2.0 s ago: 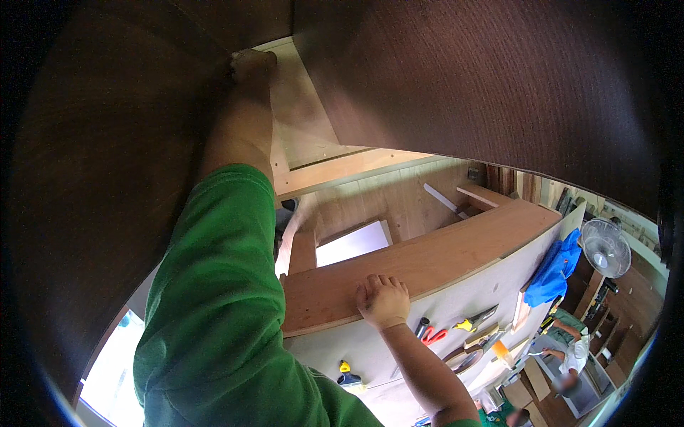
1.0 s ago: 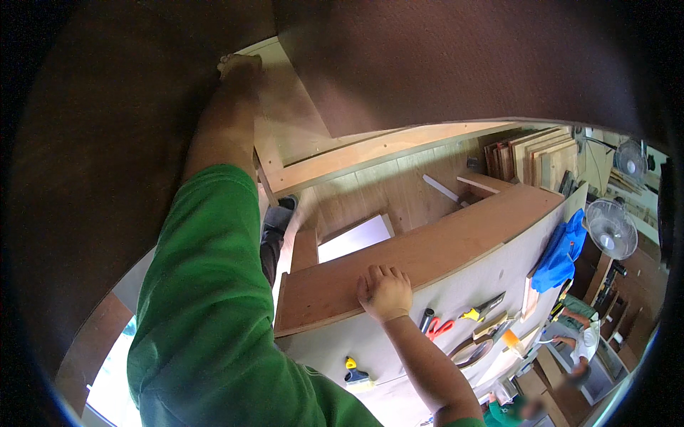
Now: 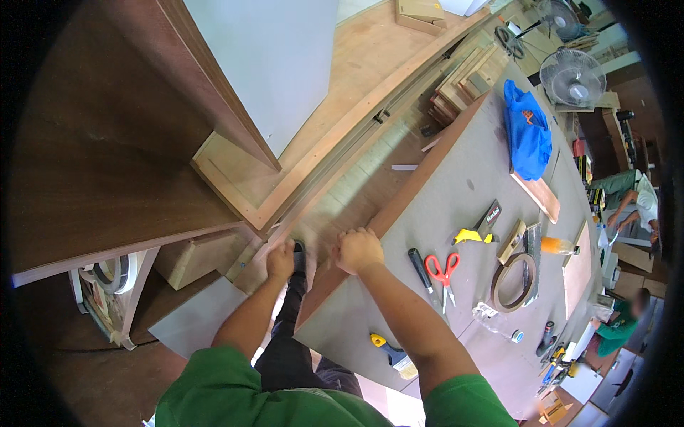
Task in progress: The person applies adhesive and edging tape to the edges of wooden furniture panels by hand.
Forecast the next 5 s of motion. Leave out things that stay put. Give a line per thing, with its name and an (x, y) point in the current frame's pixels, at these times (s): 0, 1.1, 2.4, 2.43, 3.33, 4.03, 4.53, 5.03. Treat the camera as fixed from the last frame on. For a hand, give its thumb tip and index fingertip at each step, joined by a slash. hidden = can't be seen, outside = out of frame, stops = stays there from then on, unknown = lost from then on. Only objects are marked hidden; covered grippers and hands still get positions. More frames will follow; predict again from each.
left hand: (290, 243)/(289, 248) (253, 243)/(250, 243) (272, 225)/(273, 228) (271, 226)/(272, 229) (256, 222)/(255, 222) (251, 235)/(251, 233) (256, 230)/(254, 232) (250, 227)/(250, 228)
right hand: (337, 248)/(345, 243) (333, 244)/(343, 242) (350, 255)/(362, 256) (349, 256)/(358, 255) (333, 257)/(333, 249) (337, 249)/(344, 243) stops

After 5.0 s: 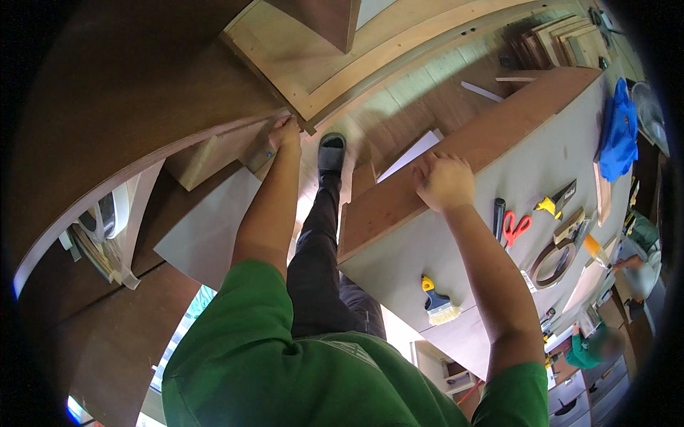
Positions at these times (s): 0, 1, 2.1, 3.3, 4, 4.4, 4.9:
left hand: (294, 115)/(293, 116) (289, 118)/(286, 112) (311, 128)/(313, 130) (308, 197)/(309, 198) (291, 191)/(289, 202) (290, 229)/(292, 235) (283, 279)/(276, 288)
right hand: (420, 168)/(428, 167) (418, 167)/(428, 166) (423, 170)/(433, 166) (410, 175)/(418, 169) (433, 321)/(430, 325) (415, 345)/(415, 348) (441, 334)/(436, 333)

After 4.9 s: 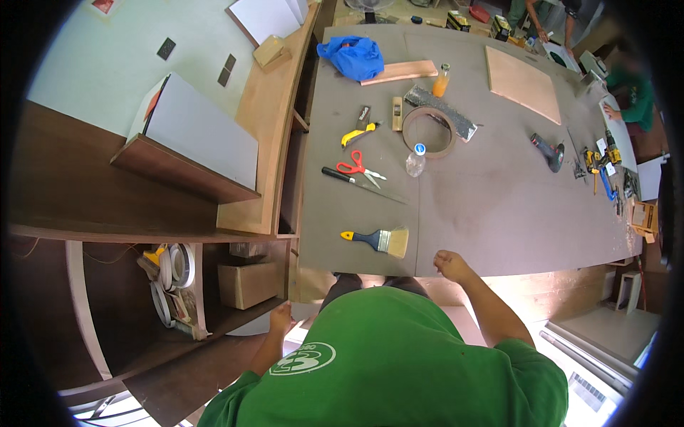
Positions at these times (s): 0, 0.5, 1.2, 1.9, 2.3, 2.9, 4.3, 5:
dark flat Maxsell blade: (364, 114) (364, 114) (364, 114) (364, 114) (364, 114) (364, 114) (269, 185) (273, 222)
left hand: (289, 302)/(292, 313) (284, 291)/(288, 299) (299, 294)/(298, 292) (309, 323)/(305, 323) (307, 313)/(309, 317) (307, 297)/(311, 307) (279, 236)/(281, 235) (277, 234)/(279, 231)
right hand: (437, 261)/(437, 265) (438, 260)/(447, 270) (463, 292)/(467, 291) (463, 261)/(466, 262) (479, 276)/(477, 272) (390, 176)/(390, 179) (271, 185)/(269, 185) (273, 217)/(272, 217)

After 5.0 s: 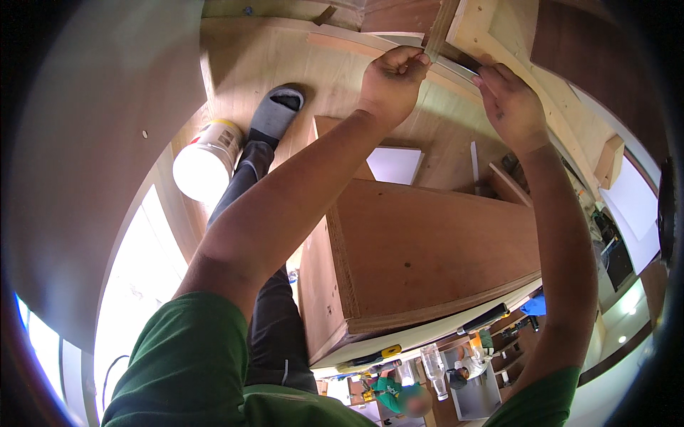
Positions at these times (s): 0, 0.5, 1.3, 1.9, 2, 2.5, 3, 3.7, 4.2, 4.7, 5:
left hand: (426, 58)/(426, 58) (428, 61)/(429, 65) (435, 61)/(437, 71) stops

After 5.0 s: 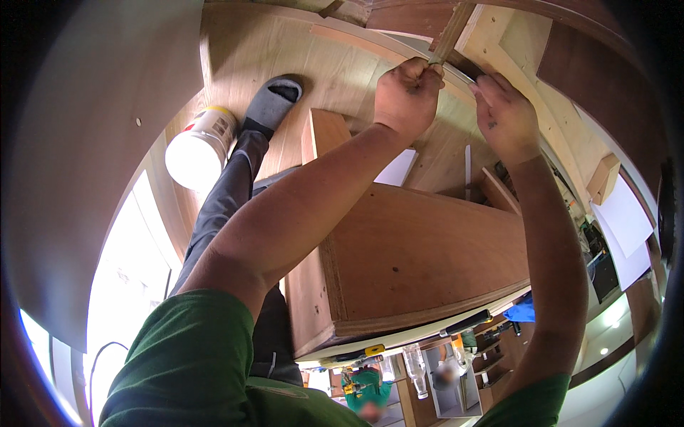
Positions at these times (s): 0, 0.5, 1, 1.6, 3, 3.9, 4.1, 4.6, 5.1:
right hand: (483, 96)/(480, 85) (478, 88)/(479, 80) (475, 91)/(474, 80) (473, 92)/(471, 78) (478, 96)/(478, 86) (470, 92)/(468, 79) stops

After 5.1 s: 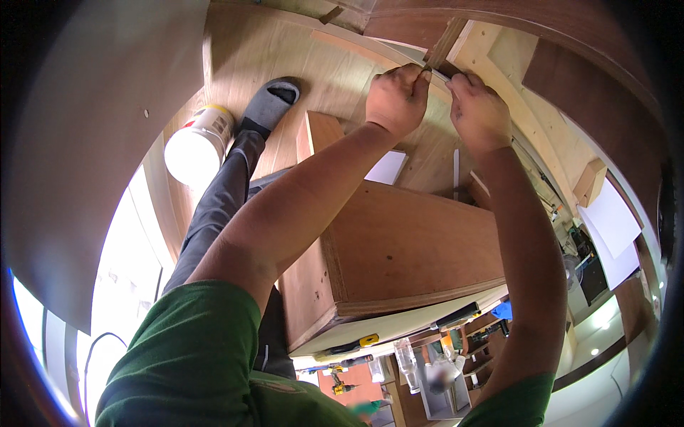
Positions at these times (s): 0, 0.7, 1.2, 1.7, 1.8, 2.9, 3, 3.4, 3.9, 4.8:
dark flat Maxsell blade: (448, 70) (446, 70) (443, 68) (442, 68) (441, 68) (489, 221) (484, 218) (477, 216) (481, 166) (456, 80)
left hand: (425, 75)/(422, 79) (423, 77)/(424, 78) (427, 74)/(420, 81) (426, 72)/(417, 83) (424, 76)/(416, 87) (399, 90)/(396, 84) (402, 67)/(396, 55) (419, 60)/(417, 49) (408, 106)/(401, 88) (467, 93)/(457, 91)
right hand: (459, 99)/(456, 87) (454, 96)/(453, 84) (453, 95)/(453, 84) (452, 94)/(452, 83) (452, 92)/(451, 83) (491, 228)/(490, 226) (483, 227)/(483, 224) (480, 225)/(479, 221) (487, 183)/(489, 178) (473, 101)/(469, 92)

